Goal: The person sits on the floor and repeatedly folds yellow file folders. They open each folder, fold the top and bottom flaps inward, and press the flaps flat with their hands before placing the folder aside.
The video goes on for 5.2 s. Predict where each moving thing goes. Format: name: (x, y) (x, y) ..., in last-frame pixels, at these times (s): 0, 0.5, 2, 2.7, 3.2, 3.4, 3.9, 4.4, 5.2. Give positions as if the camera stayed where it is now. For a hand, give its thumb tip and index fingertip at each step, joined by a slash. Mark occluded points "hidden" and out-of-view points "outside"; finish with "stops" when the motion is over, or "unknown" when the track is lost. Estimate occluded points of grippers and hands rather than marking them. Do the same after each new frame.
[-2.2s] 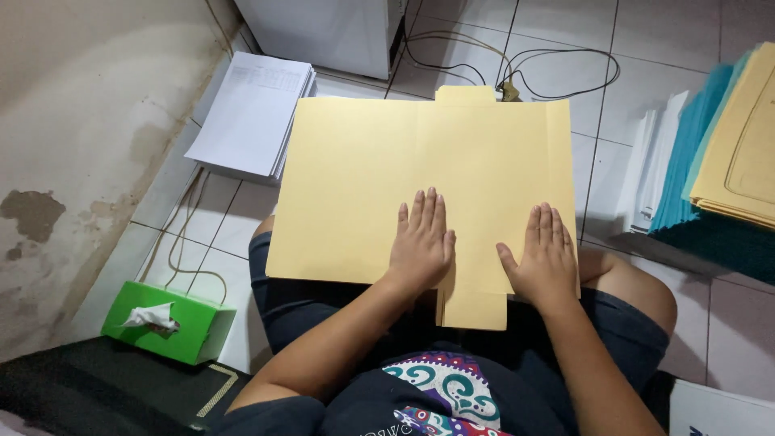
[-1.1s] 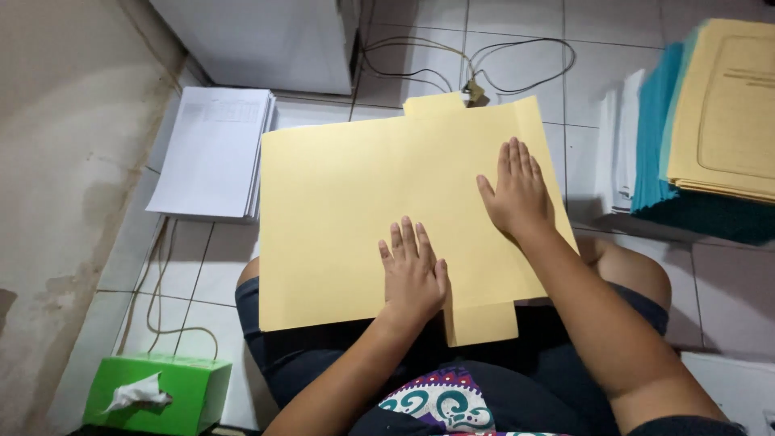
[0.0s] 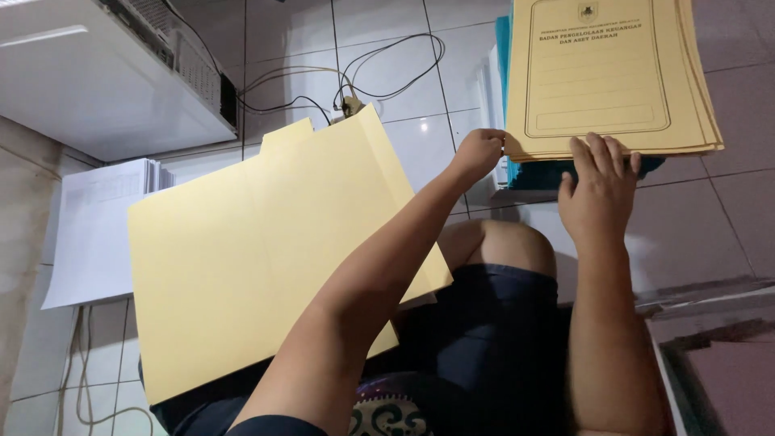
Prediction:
yellow file folder: (281, 248) (281, 248) (183, 269) (188, 265) (189, 262) (183, 262) hidden hidden hidden
yellow file folder: (603, 75) (606, 80) (249, 258) (239, 257) (153, 273) (165, 280) (158, 302) (206, 260) (204, 267)
left hand: (495, 139)/(510, 136) (520, 128)/(525, 131) (271, 308)/(252, 257) (272, 306)/(256, 254) (264, 288)/(259, 251) (237, 277)/(231, 245) (152, 284)/(154, 247) (258, 201)/(250, 178) (265, 206)/(254, 182)
right hand: (567, 174)/(573, 142) (565, 183)/(573, 142) (376, 244)/(380, 199) (366, 247)/(378, 212) (264, 296)/(268, 259) (256, 311)/(254, 272) (272, 307)/(260, 277) (266, 303)/(259, 273) (350, 236)/(364, 197)

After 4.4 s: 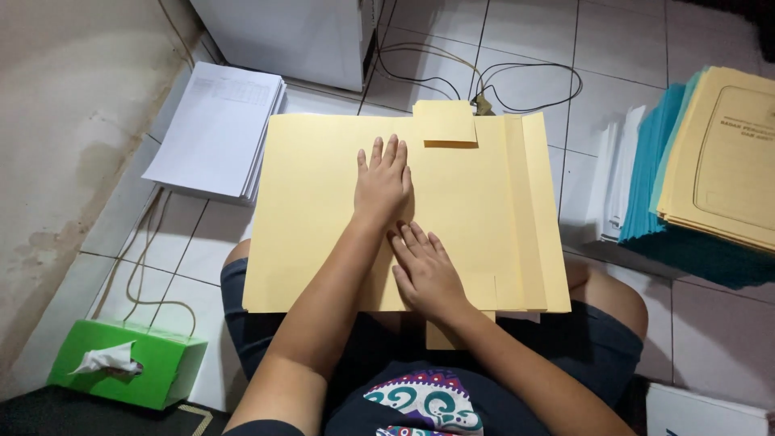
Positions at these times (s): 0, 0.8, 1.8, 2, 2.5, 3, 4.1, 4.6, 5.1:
left hand: (408, 170)/(405, 146) (415, 177)/(408, 150) (434, 172)/(414, 140) (434, 171)/(415, 139) (434, 174)/(415, 143) (432, 171)/(415, 141) (432, 170)/(412, 139) (430, 175)/(413, 144) (436, 181)/(418, 145)
right hand: (394, 268)/(391, 237) (488, 237)/(509, 207) (507, 196)/(518, 167) (502, 150)/(511, 127) (499, 137)/(506, 118) (504, 171)/(515, 146) (493, 202)/(497, 172) (467, 329)/(454, 262) (434, 323)/(441, 259)

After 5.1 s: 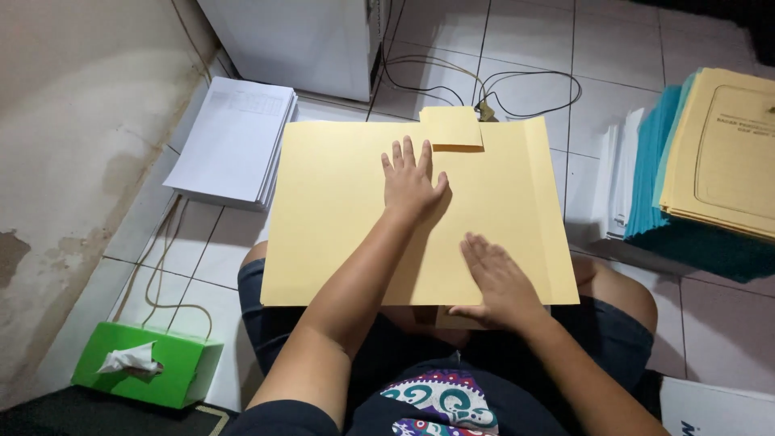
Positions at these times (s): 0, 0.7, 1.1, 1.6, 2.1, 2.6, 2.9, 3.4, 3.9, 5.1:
yellow file folder: (417, 212) (409, 232) (409, 237) (408, 224) (421, 225) (420, 223) (417, 214) (412, 208) (411, 221) (374, 217)
left hand: (445, 181)/(427, 148) (484, 151)/(467, 128) (490, 142)/(463, 134) (449, 166)/(431, 139) (438, 174)/(419, 147) (433, 173)/(408, 148) (439, 182)/(418, 154) (430, 226)/(411, 195) (429, 144)/(408, 124) (568, 206)/(566, 203)
right hand: (446, 319)/(452, 256) (447, 318)/(460, 250) (449, 316)/(461, 248) (444, 312)/(462, 247) (446, 159)/(467, 133) (484, 160)/(514, 142) (499, 225)/(529, 200) (499, 226)/(530, 199) (499, 226)/(531, 199) (648, 231)/(646, 218)

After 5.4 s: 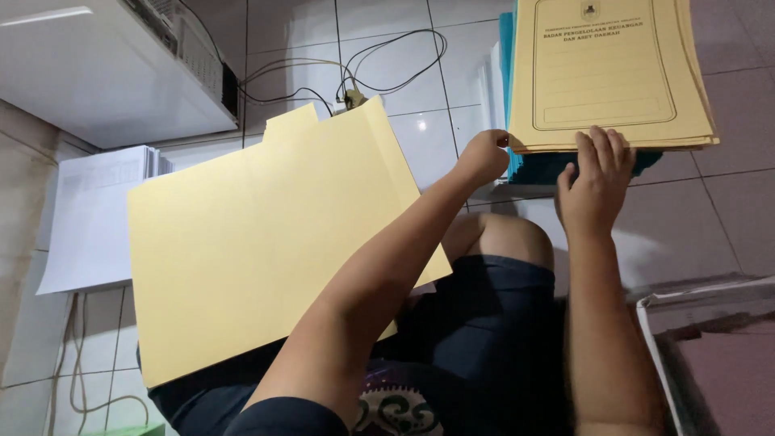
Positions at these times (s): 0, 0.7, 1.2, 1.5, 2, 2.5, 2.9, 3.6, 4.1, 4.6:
yellow file folder: (605, 70) (609, 78) (605, 69) (489, 83) (373, 193) (372, 196) (368, 197) (370, 197) (357, 186) (315, 212)
left hand: (503, 154)/(511, 138) (511, 143)/(521, 144) (536, 106)/(533, 125) (345, 215)/(360, 226) (255, 248)/(249, 224) (277, 269)/(257, 223) (283, 272)/(262, 221) (286, 272)/(266, 221) (278, 249)/(269, 221) (236, 252)/(225, 214)
right hand: (570, 162)/(580, 136) (571, 167)/(581, 134) (578, 162)/(591, 143) (510, 227)/(535, 203) (380, 228)/(385, 181) (384, 232)/(390, 188) (386, 232)/(391, 187) (390, 231)/(398, 189) (370, 192)/(351, 185) (262, 290)/(263, 246)

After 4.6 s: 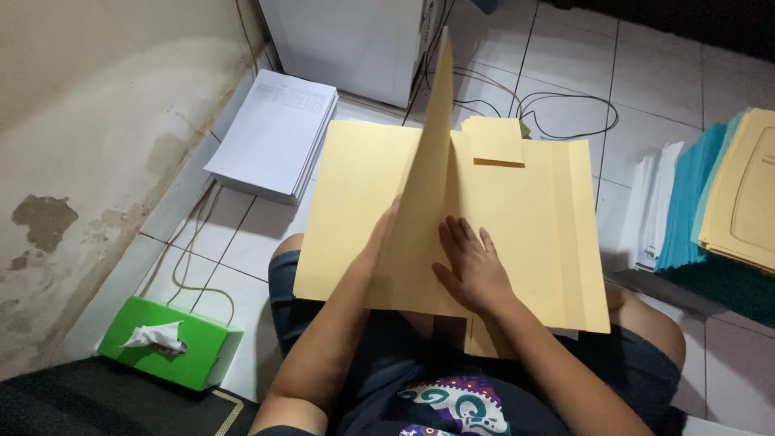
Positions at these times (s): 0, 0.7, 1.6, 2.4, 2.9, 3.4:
yellow file folder: (472, 218) (455, 228) (446, 223) (442, 222) (435, 221) (432, 223)
left hand: (420, 224)/(429, 187) (462, 184)/(458, 161) (456, 185)/(452, 160) (465, 185)/(456, 157) (477, 186)/(461, 155) (474, 176)/(456, 150)
right hand: (431, 268)/(440, 229) (434, 268)/(440, 228) (512, 264)/(541, 238) (558, 231)/(567, 203) (550, 247)/(563, 219) (541, 165)/(550, 145)

